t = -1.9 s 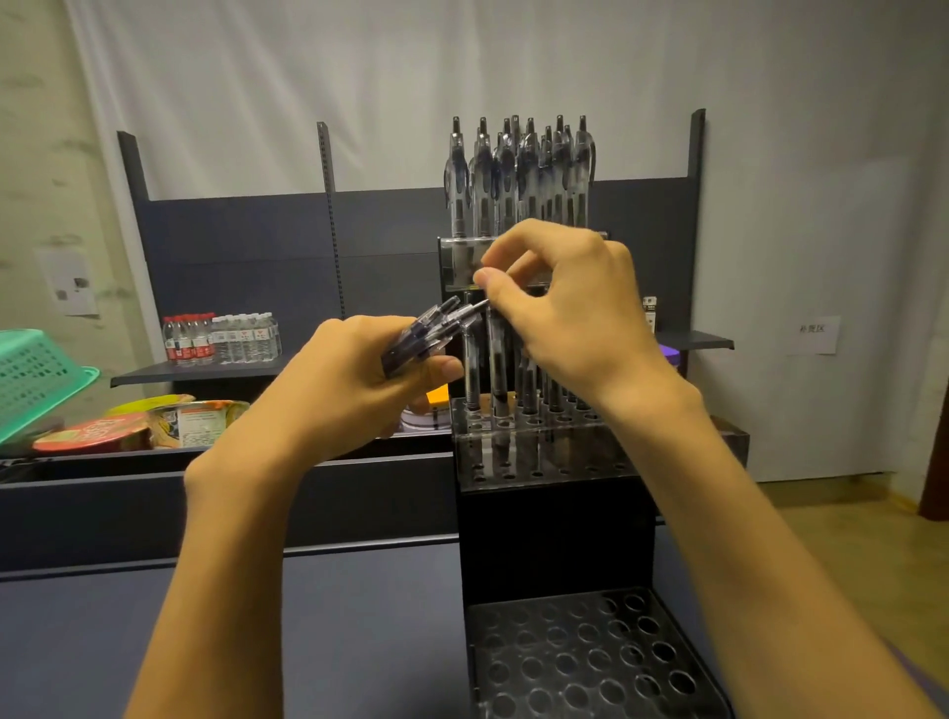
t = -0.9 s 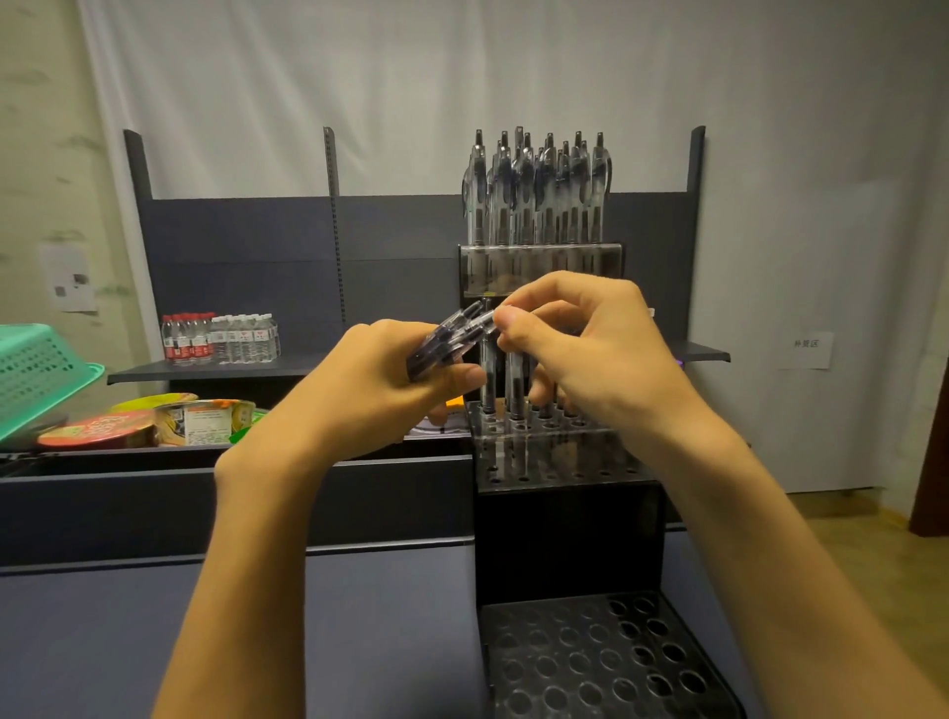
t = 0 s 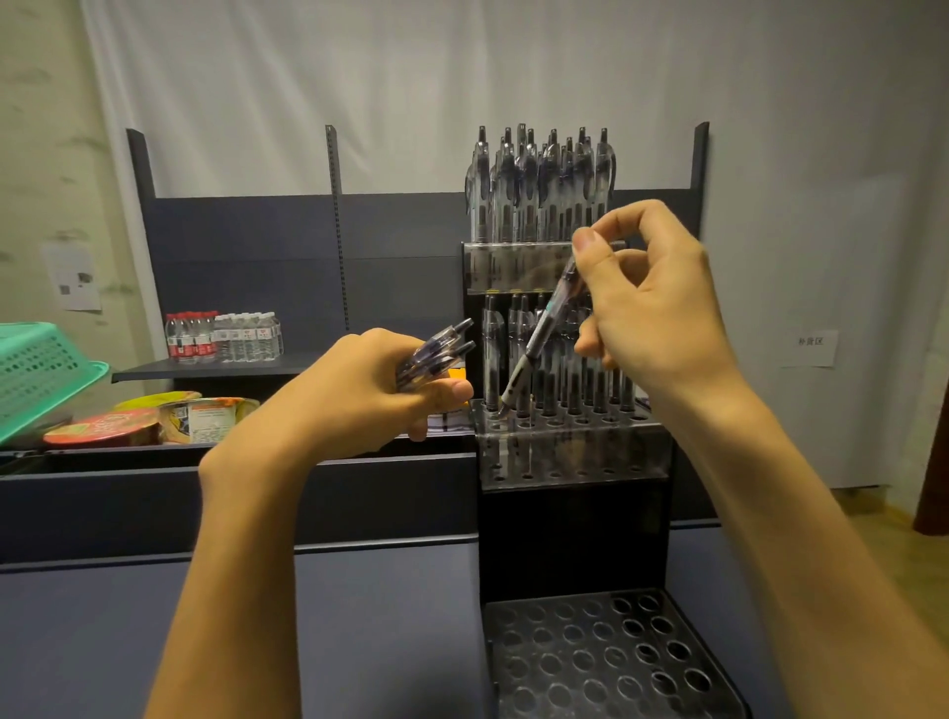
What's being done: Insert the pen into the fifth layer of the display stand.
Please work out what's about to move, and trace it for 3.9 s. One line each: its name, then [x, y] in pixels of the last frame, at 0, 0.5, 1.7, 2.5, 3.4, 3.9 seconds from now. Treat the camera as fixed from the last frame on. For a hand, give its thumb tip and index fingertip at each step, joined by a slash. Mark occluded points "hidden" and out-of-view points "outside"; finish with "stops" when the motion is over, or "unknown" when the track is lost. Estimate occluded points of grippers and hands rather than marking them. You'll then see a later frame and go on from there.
first bunch of clear black pens: [433, 356] [434, 359] [443, 366] [478, 361] [490, 366] hidden
clear black gel pen: [543, 329] [508, 336] [492, 371] hidden hidden hidden
clear black gel pen: hidden hidden hidden [489, 350] [547, 312] [661, 315]
left hand: [472, 381]/[446, 398] [474, 381]/[449, 399] [481, 389]/[460, 404] [524, 384]/[485, 399] [527, 385]/[482, 400] [529, 391]/[487, 406]
right hand: [585, 227]/[589, 242] [498, 240]/[509, 225] [467, 285]/[472, 290] [512, 319]/[505, 333] [642, 240]/[624, 256] [716, 207]/[689, 209]

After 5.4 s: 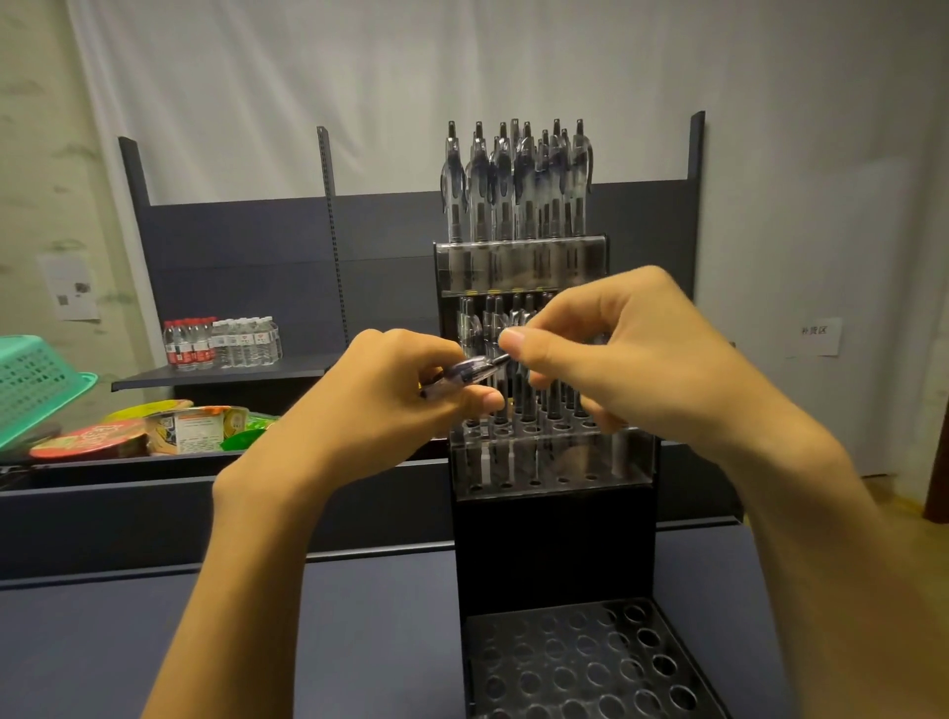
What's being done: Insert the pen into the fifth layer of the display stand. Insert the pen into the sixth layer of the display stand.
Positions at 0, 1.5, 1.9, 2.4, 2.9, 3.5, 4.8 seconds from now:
clear black gel pen: [464, 374] [644, 324] [594, 330] [595, 371] [577, 376] hidden hidden
left hand: [504, 398]/[463, 408] [448, 478]/[430, 483] [448, 477]/[435, 482] [449, 490]/[435, 495] [450, 484]/[433, 491] [220, 633]/[206, 614] outside
right hand: [504, 326]/[508, 354] [687, 195]/[676, 210] [575, 217]/[568, 230] [573, 291]/[582, 305] [543, 266]/[546, 273] [204, 477]/[239, 463] outside

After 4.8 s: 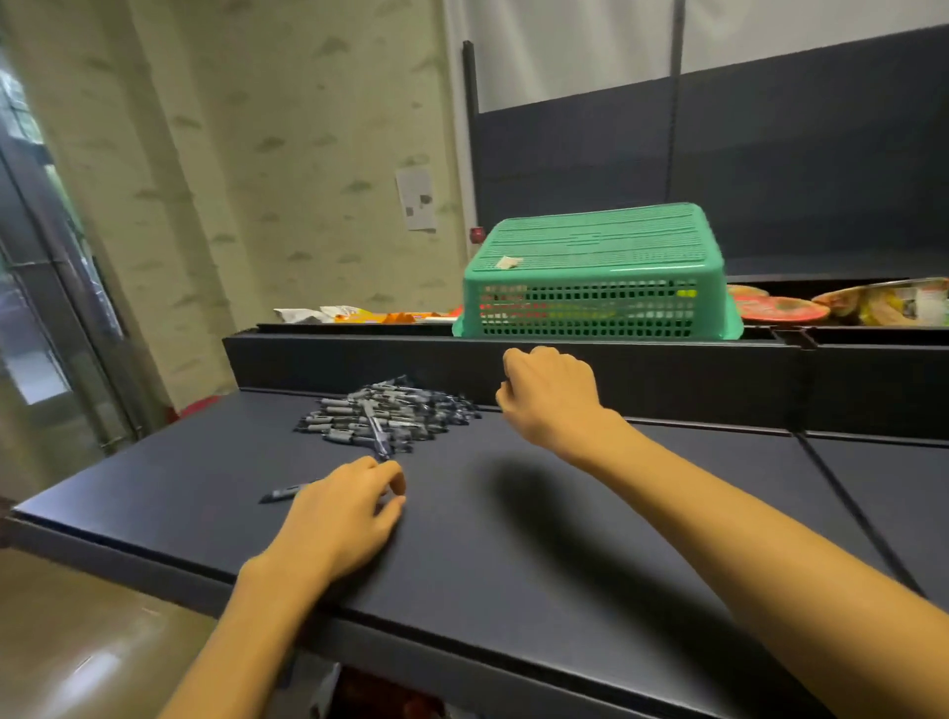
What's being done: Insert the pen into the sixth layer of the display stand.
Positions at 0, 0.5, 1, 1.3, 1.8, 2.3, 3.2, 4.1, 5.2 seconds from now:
second bunch of clear black pens: hidden hidden [372, 448] [372, 456] [354, 455] [359, 463] [370, 442] [384, 441] [438, 444]
left hand: [409, 485]/[408, 479] [309, 458]/[313, 458] [357, 439]/[366, 431] [354, 461]/[366, 445] [325, 447]/[344, 446] [348, 467]/[376, 447] [361, 448]/[389, 414] [381, 450]/[373, 435] [421, 432]/[424, 438]
right hand: [512, 378]/[520, 379] [429, 389]/[442, 393] [463, 408]/[467, 412] [456, 411]/[458, 415] [451, 410]/[454, 414] [452, 410]/[453, 416] [454, 410]/[452, 417] [457, 404]/[455, 411] [575, 461]/[578, 466]

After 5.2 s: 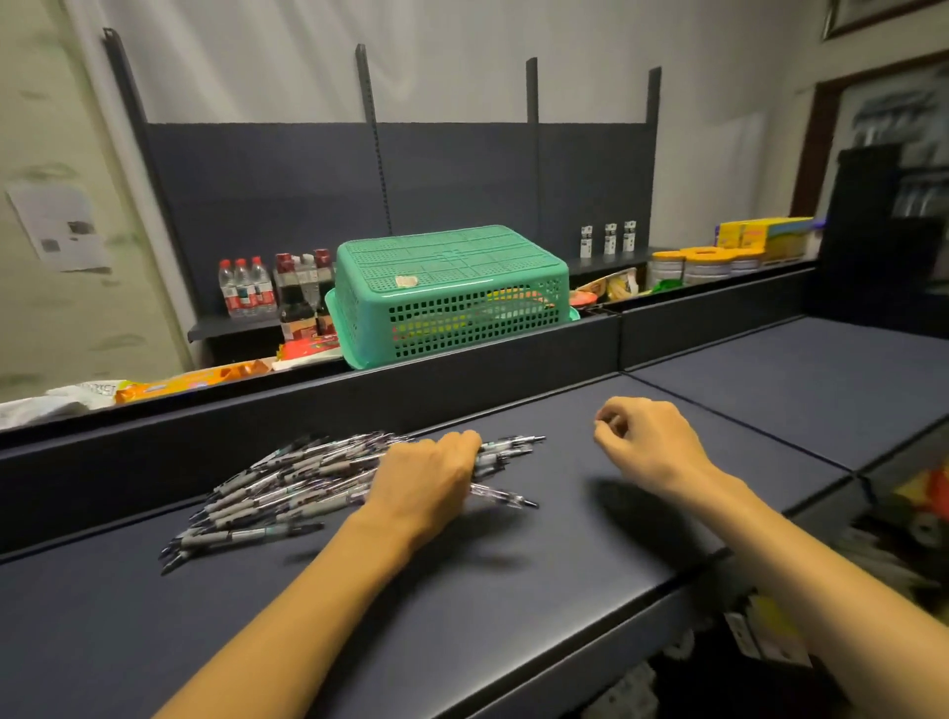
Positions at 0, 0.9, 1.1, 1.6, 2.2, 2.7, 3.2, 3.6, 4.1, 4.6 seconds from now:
second bunch of clear black pens: [477, 465] [793, 385] [816, 361] [872, 310] [923, 273] [923, 252] [920, 221] [928, 220] [928, 235] [934, 242]
left hand: [451, 463]/[452, 468] [783, 378]/[779, 378] [807, 358]/[803, 356] [867, 302]/[865, 303] [915, 283]/[925, 280] [925, 255]/[917, 254] [917, 236]/[922, 225] [935, 221]/[919, 221] [935, 236]/[918, 234] [934, 244]/[932, 238]
right hand: [599, 424]/[596, 429] [886, 362]/[878, 364] [901, 351]/[893, 352] [929, 317]/[922, 319] outside outside outside outside outside outside

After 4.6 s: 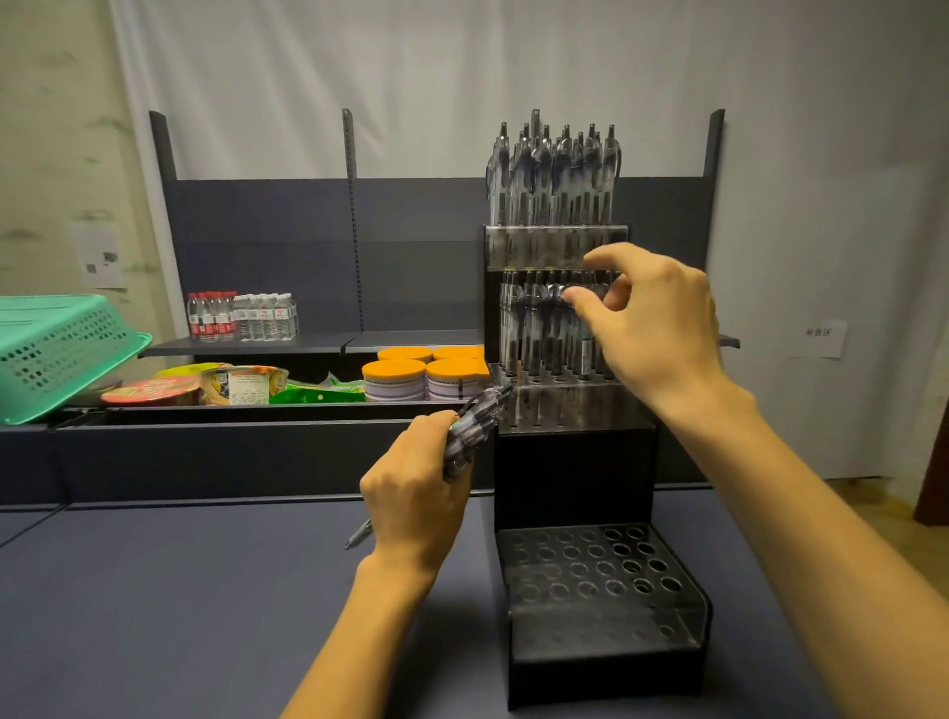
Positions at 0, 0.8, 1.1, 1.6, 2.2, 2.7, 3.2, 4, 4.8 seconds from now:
second bunch of clear black pens: [469, 428] [467, 437] [456, 434] [463, 442] [474, 446] [475, 445] [473, 442] [460, 446] [464, 447]
clear black gel pen: hidden [482, 414] [513, 377] [596, 321] [580, 310] [558, 333] hidden hidden hidden
clear black gel pen: hidden hidden hidden hidden hidden hidden hidden [485, 404] [581, 301]
left hand: [472, 433]/[458, 419] [476, 444]/[464, 426] [457, 444]/[449, 433] [464, 444]/[462, 434] [476, 446]/[469, 438] [478, 445]/[472, 433] [476, 444]/[470, 430] [473, 434]/[459, 419] [471, 447]/[467, 425]
right hand: [570, 277]/[586, 245] [509, 391]/[499, 391] [557, 324]/[559, 338] [663, 219]/[665, 239] [592, 227]/[596, 240] [543, 261]/[542, 240] [520, 334]/[520, 335] [521, 362]/[516, 367] [623, 215]/[616, 218]

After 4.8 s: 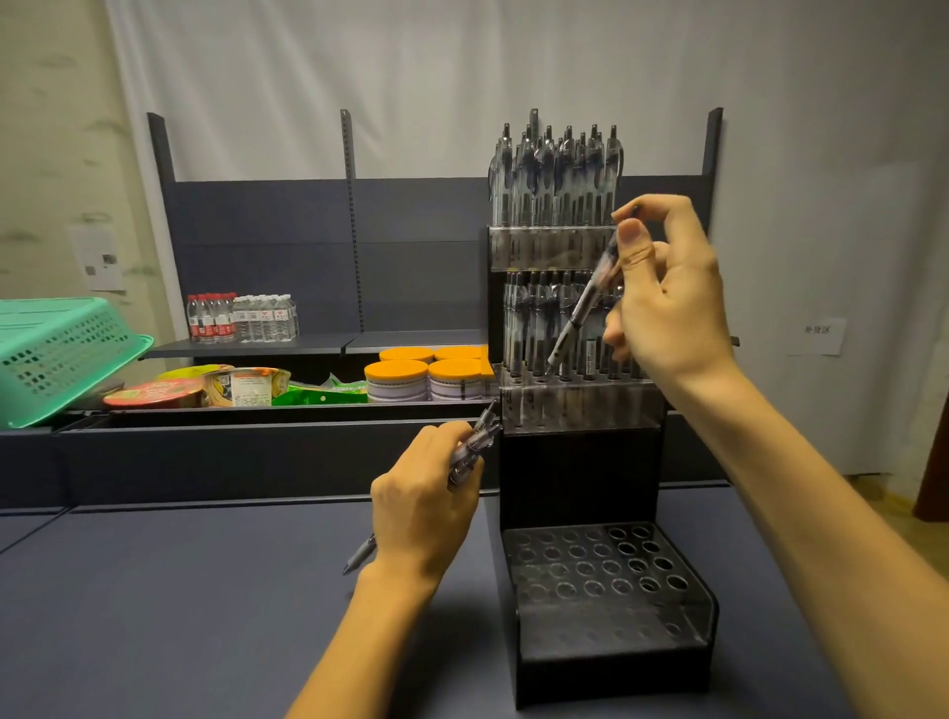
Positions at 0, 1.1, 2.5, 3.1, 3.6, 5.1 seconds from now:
second bunch of clear black pens: [470, 448] [467, 447] [470, 457] [473, 456] [473, 452] [501, 475]
clear black gel pen: [586, 301] [541, 335] hidden hidden hidden hidden
clear black gel pen: hidden hidden [563, 307] [520, 314] [514, 340] hidden
left hand: [477, 447]/[473, 426] [476, 446]/[471, 419] [506, 451]/[478, 447] [506, 454]/[478, 455] [504, 444]/[479, 449] [525, 466]/[508, 448]
right hand: [628, 216]/[620, 218] [542, 298]/[548, 268] [607, 208]/[612, 222] [511, 224]/[523, 240] [498, 263]/[507, 256] [638, 354]/[629, 363]

